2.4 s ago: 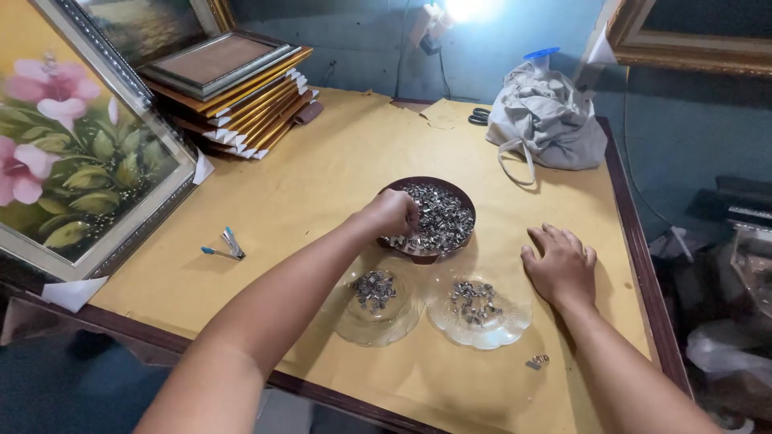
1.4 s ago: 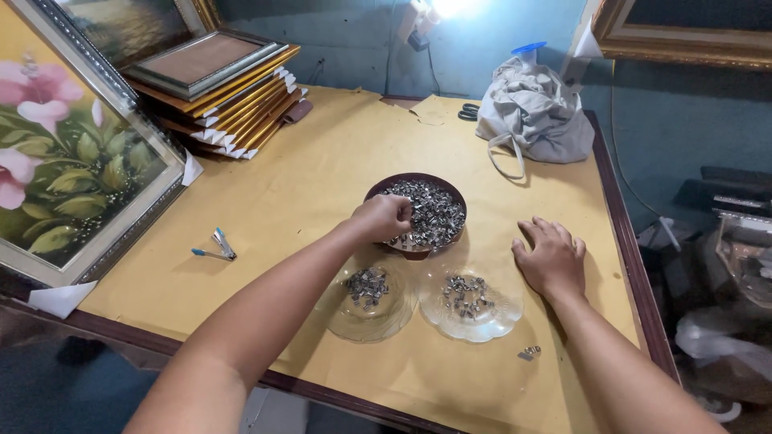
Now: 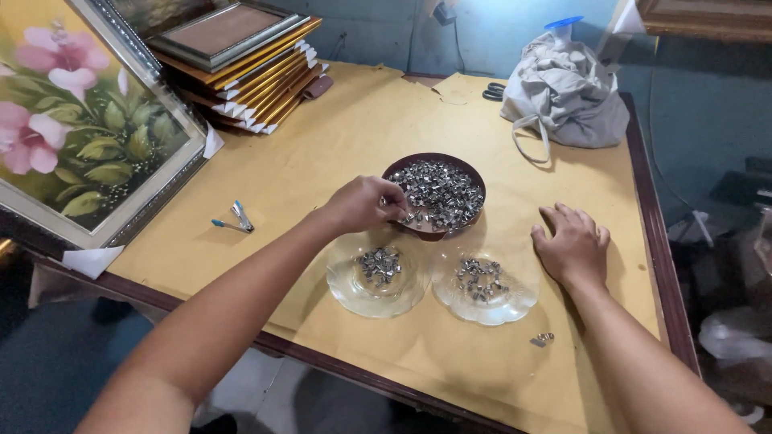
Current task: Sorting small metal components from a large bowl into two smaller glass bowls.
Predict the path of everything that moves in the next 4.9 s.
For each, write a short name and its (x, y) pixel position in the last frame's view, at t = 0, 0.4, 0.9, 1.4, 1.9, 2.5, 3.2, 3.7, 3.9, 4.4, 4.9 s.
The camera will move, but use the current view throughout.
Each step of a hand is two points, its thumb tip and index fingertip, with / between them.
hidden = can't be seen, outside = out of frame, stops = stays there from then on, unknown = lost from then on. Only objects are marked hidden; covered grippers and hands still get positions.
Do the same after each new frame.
small metal component: (404, 215) (383, 223) hidden hidden hidden hidden hidden hidden hidden hidden hidden
small metal component: hidden hidden hidden hidden hidden hidden hidden (417, 211) (395, 223) hidden hidden
left hand: (404, 216)/(405, 212) (374, 220)/(385, 212) (423, 225)/(427, 220) (420, 223)/(424, 220) (422, 215)/(425, 212) (422, 215)/(426, 211) (426, 210)/(422, 205) (414, 212)/(420, 207) (392, 224)/(396, 222) (413, 210)/(414, 205) (419, 212)/(424, 208)

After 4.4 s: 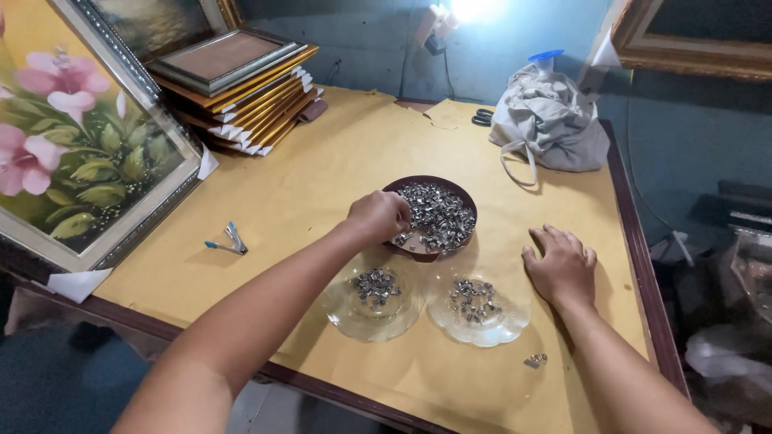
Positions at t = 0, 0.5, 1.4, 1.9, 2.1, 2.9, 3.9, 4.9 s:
small metal component: hidden hidden hidden hidden (425, 224) (455, 263) hidden hidden
left hand: (408, 229)/(409, 224) (413, 232)/(418, 227) (417, 225)/(418, 225) (411, 226)/(416, 219) (421, 233)/(427, 223) (447, 267)/(465, 257) (414, 263)/(427, 250) (339, 244)/(341, 230)

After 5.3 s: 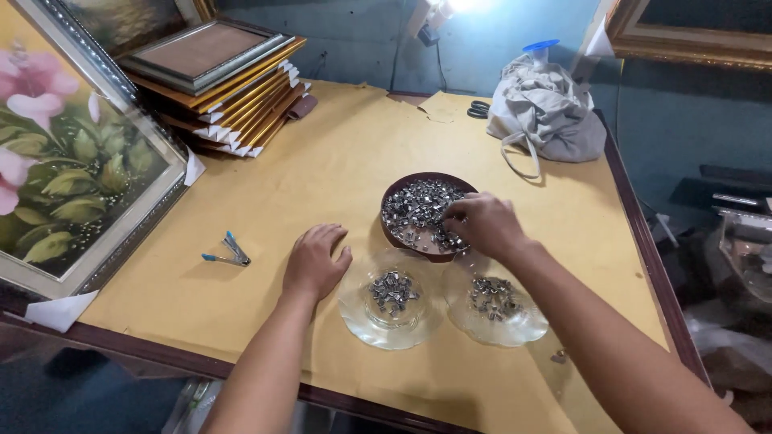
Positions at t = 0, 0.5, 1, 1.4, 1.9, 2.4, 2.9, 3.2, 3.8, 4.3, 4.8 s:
right hand: (444, 222)/(445, 217) (416, 224)/(418, 219) (429, 233)/(423, 230) (422, 242)/(418, 240) (413, 227)/(407, 230) (417, 197)/(411, 194) (447, 222)/(413, 225) (441, 239)/(435, 228) (429, 232)/(430, 228) (409, 235)/(409, 233) (403, 227)/(404, 224)

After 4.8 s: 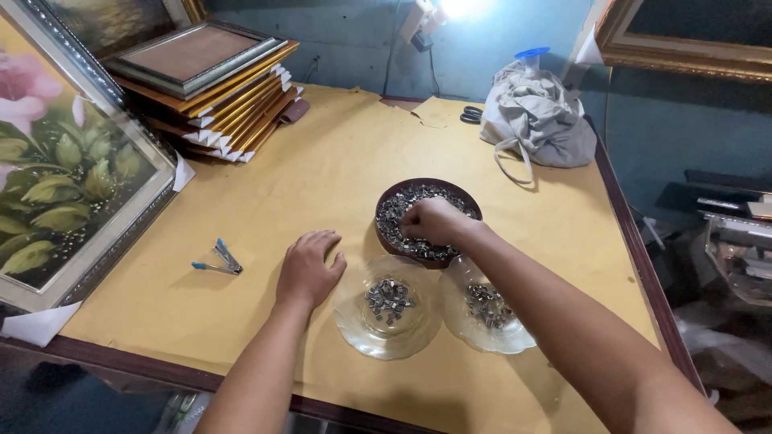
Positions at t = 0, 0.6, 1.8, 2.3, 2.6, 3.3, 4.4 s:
right hand: (401, 235)/(401, 231) (422, 255)/(415, 248) (428, 267)/(407, 252) (444, 225)/(438, 215) (425, 246)/(418, 240) (430, 248)/(427, 242) (427, 247)/(419, 245)

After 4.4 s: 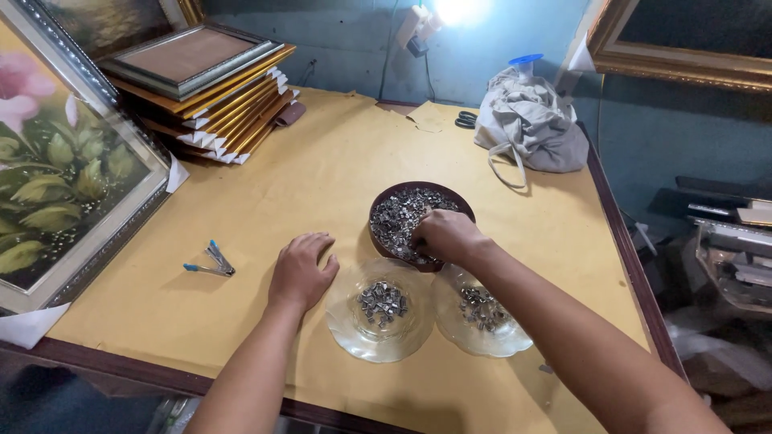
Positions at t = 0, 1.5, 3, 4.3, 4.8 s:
right hand: (420, 250)/(413, 247) (401, 258)/(384, 250) (408, 246)/(408, 243) (403, 239)/(393, 241) (403, 245)/(395, 247)

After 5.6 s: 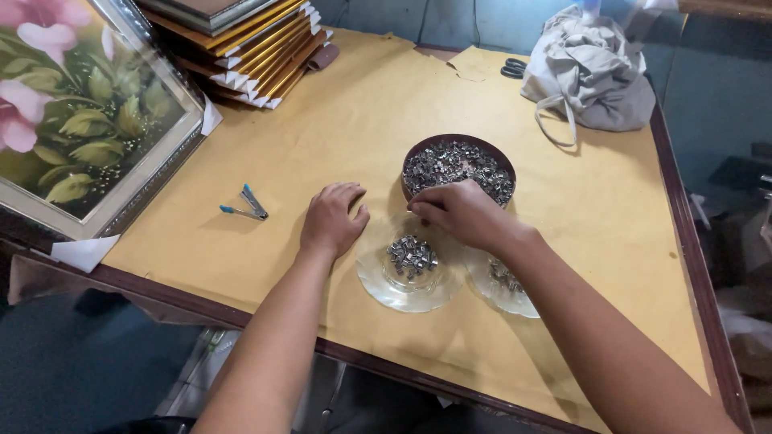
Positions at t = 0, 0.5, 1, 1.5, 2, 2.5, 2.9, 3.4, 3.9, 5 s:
right hand: (415, 210)/(411, 211) (447, 191)/(438, 186) (439, 200)/(437, 194) (433, 204)/(430, 201) (441, 205)/(434, 203) (440, 205)/(438, 203) (445, 196)/(445, 186) (439, 202)/(434, 202) (432, 206)/(438, 204) (450, 203)/(442, 203)

